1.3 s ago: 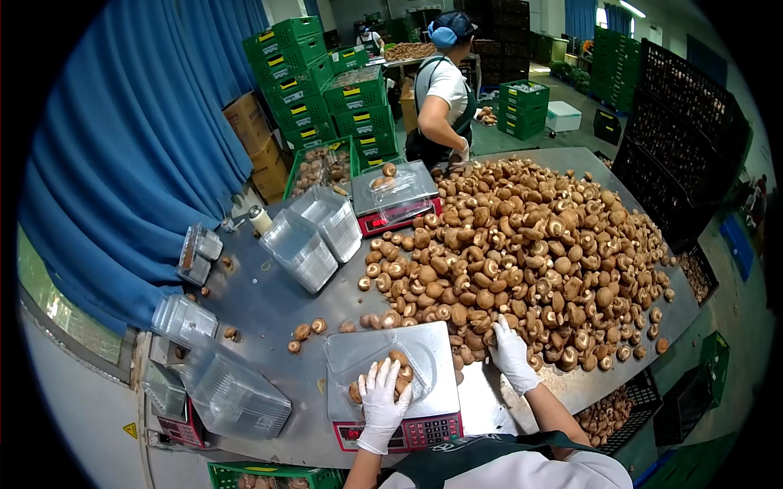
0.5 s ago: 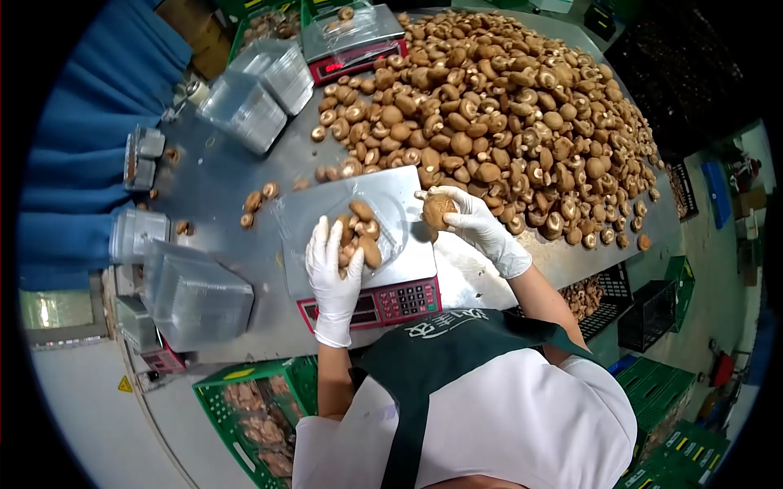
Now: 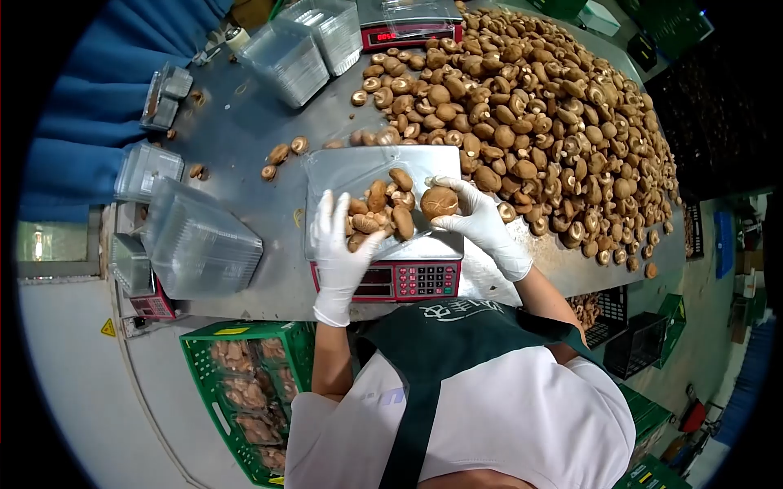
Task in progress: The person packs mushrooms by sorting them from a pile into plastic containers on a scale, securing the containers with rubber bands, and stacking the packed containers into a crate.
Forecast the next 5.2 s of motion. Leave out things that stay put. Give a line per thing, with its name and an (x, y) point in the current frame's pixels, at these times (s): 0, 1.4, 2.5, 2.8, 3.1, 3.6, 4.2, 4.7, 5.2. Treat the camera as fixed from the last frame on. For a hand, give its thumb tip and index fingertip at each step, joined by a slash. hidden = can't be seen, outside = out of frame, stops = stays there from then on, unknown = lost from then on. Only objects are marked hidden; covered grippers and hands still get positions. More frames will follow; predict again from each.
large brown mushroom: (439, 203) (395, 222) (395, 222) (395, 222) (395, 222) (395, 222) (395, 222) (397, 222) (401, 220)
left hand: (384, 236)/(345, 196) (340, 230)/(325, 206) (289, 216)/(270, 202) (310, 180)/(293, 171) (328, 180)/(309, 173) (291, 160)/(281, 158) (268, 160)/(268, 149) (354, 265)/(344, 253) (351, 260)/(350, 253)
right hand: (434, 223)/(434, 183) (531, 175)/(528, 163) (479, 214)/(476, 199) (443, 186)/(441, 161) (378, 218)/(373, 179) (488, 189)/(487, 170) (478, 193)/(475, 175) (434, 214)/(433, 204) (439, 215)/(439, 214)

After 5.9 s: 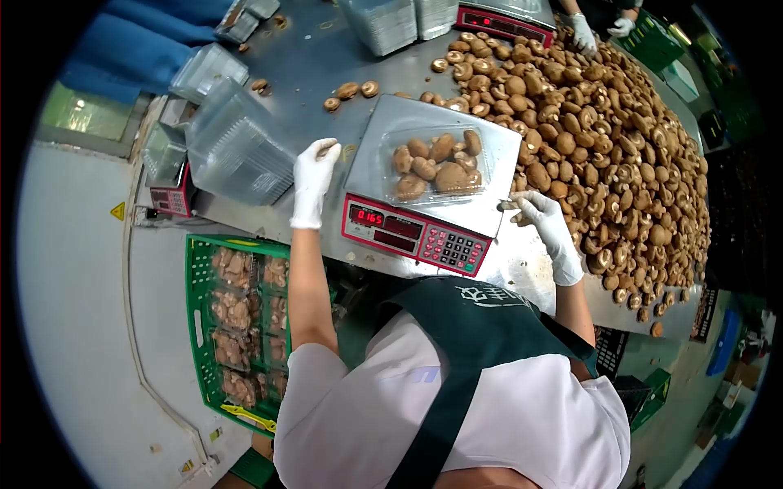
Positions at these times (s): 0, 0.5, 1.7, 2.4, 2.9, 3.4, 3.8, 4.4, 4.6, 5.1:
clear plastic clamshell container: (437, 164) (437, 164) (437, 164) (439, 165) (455, 200) (466, 233) (485, 247) (472, 261) (473, 264) (459, 270)
large brown mushroom: (451, 178) (451, 178) (451, 178) (449, 180) (471, 203) (502, 213) (525, 240) (492, 273) (498, 274) (485, 266)
yellow rubber band: hidden hidden (490, 228) (499, 219) (498, 211) (508, 212) (510, 230) (481, 248) (483, 250) (463, 255)
left hand: (337, 146)/(334, 143) (346, 159)/(341, 161) (490, 239)/(491, 228) (464, 153)/(462, 114) (462, 200)/(458, 170) (455, 224)/(478, 221) (473, 245)/(504, 225) (452, 257)/(471, 229) (453, 265)/(473, 230) (436, 264)/(443, 233)
right hand: (519, 198)/(510, 199) (528, 199)/(520, 200) (491, 254)/(487, 230) (502, 207)/(487, 212) (497, 205)/(488, 215) (502, 196)/(489, 198) (561, 156)/(543, 154) (552, 279)/(548, 294) (555, 298)/(548, 307) (545, 253)/(544, 257)

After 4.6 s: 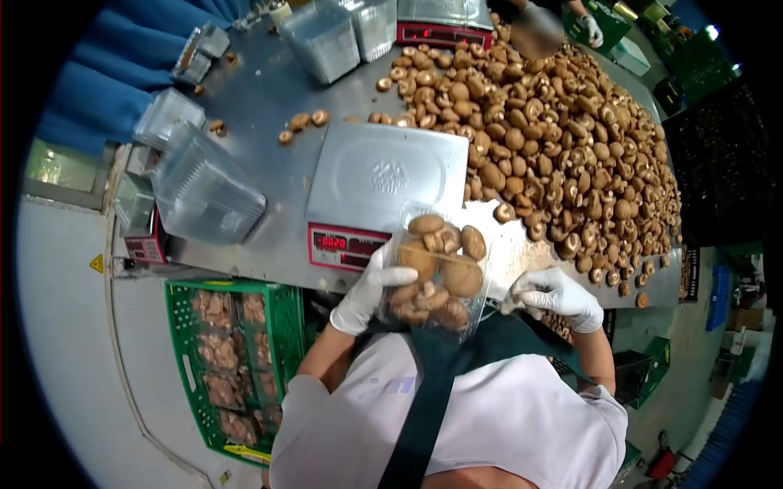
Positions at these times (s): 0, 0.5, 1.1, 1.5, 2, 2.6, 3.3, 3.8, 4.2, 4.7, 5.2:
clear plastic clamshell container: (436, 271) (419, 283) (246, 359) (247, 325) (254, 316) (262, 249) (364, 180) (359, 183) (286, 233) (243, 316) (238, 315)
large brown mushroom: (461, 276) (445, 274) (236, 345) (238, 312) hidden hidden (378, 162) (374, 165) (291, 217) (232, 306) hidden
yellow rubber band: (440, 256) (423, 264) (227, 355) (234, 334) (247, 301) (273, 244) (353, 167) (353, 168) (278, 224) hidden hidden
left hand: (412, 274)/(428, 239) (397, 276)/(401, 246) (240, 374)/(232, 365) (234, 340)/(233, 332) (239, 319)/(247, 321) (254, 254)/(235, 229) (277, 191)/(272, 179) (354, 205)/(323, 185) (290, 269)/(259, 255) (244, 337)/(245, 336) (208, 315)/(212, 310)
right hand: (520, 289)/(516, 299) (496, 247)/(497, 251) (376, 298)/(381, 300) (363, 307)/(364, 309) (372, 301)/(374, 306) (397, 304)/(400, 309) (444, 263)/(441, 266) (390, 199)/(406, 171) (328, 265)/(324, 226) (299, 305)/(285, 285) (374, 281)/(367, 276)

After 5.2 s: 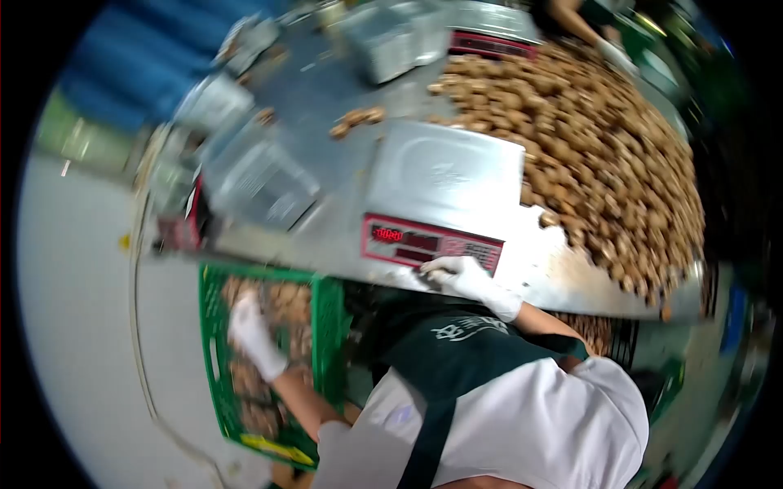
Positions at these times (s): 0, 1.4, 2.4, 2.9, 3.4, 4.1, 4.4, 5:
clear plastic clamshell container: hidden hidden (263, 175) (312, 165) (474, 171) stops
brown mushroom: hidden hidden (583, 166) (626, 295) hidden hidden hidden hidden
brown mushroom: hidden hidden hidden hidden (589, 240) (607, 240) (632, 322) hidden
left hand: (251, 300)/(256, 295) outside (243, 179)/(239, 174) (328, 111)/(328, 103) (470, 216)/(475, 197) (546, 235)/(551, 222) (581, 211)/(581, 182) (582, 218)/(591, 195)
right hand: (433, 273)/(425, 269) (543, 206)/(540, 202) (582, 174)/(586, 169) (631, 298)/(627, 296) (600, 252)/(601, 244) (602, 244)/(600, 244) (629, 319)/(633, 316) (601, 220)/(618, 198)

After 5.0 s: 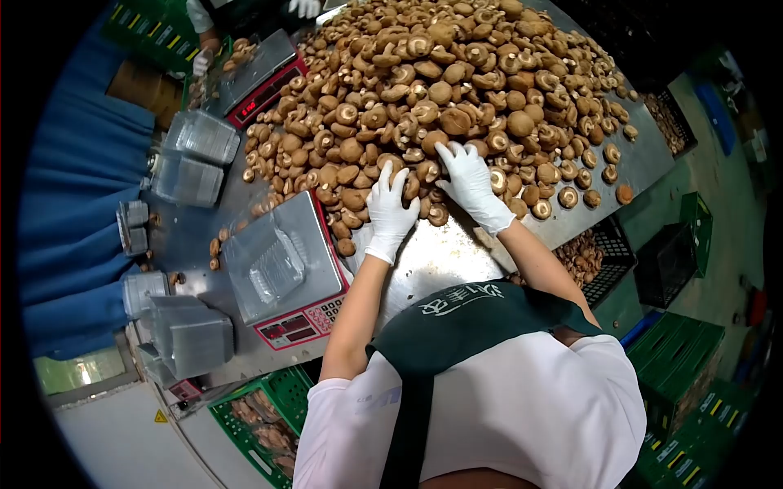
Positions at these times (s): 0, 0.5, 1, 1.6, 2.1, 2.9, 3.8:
handful of brown mushrooms: hidden (424, 258) (439, 259) (420, 262) (416, 263) (439, 264) (427, 268)
left hand: (416, 198)/(405, 171) (415, 278)/(415, 262) (406, 238)/(395, 206) (401, 271)/(382, 255) (380, 256)/(380, 247) (418, 269)/(421, 254) (391, 252)/(379, 226)
right hand: (442, 182)/(439, 145) (454, 271)/(443, 255) (433, 207)/(425, 179) (453, 265)/(441, 254) (406, 232)/(415, 219) (471, 231)/(467, 219) (484, 203)/(467, 207)

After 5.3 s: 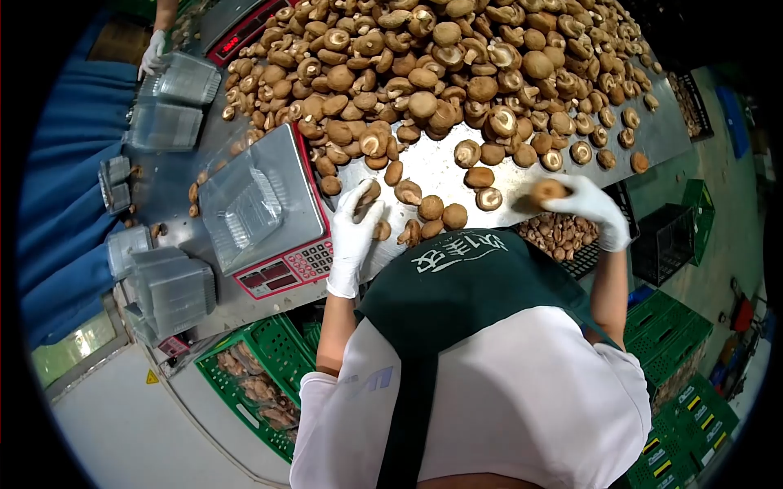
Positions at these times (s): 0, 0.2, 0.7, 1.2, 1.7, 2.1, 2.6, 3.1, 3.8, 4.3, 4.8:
dark brown mushroom: (547, 192) (585, 223) hidden hidden hidden hidden hidden hidden hidden hidden hidden
handful of brown mushrooms: (418, 214) (418, 214) (420, 203) (400, 206) (389, 188) (378, 175) (396, 195) (398, 188) (228, 225) (241, 220) (241, 220)
pale-stemmed brown mushroom: (488, 198) (488, 198) (488, 198) (488, 198) (488, 198) (488, 198) (488, 198) (488, 198) (488, 198) (488, 198) (432, 173)
left hand: (382, 206)/(369, 182) (395, 241)/(370, 194) (400, 220)/(365, 168) (407, 244)/(364, 190) (400, 213)/(355, 157) (397, 196)/(349, 151) (406, 220)/(377, 181) (413, 218)/(381, 161) (244, 244)/(205, 203) (199, 242)/(186, 228) (205, 227)/(189, 208)
right hand: (544, 206)/(537, 187) (585, 215)/(594, 187) (453, 223)/(439, 177) (435, 219)/(419, 169) (410, 213)/(397, 150) (401, 194)/(388, 125) (414, 217)/(389, 159) (416, 216)/(397, 153) (242, 237)/(211, 201) (355, 184)/(355, 170) (420, 185)/(424, 166)

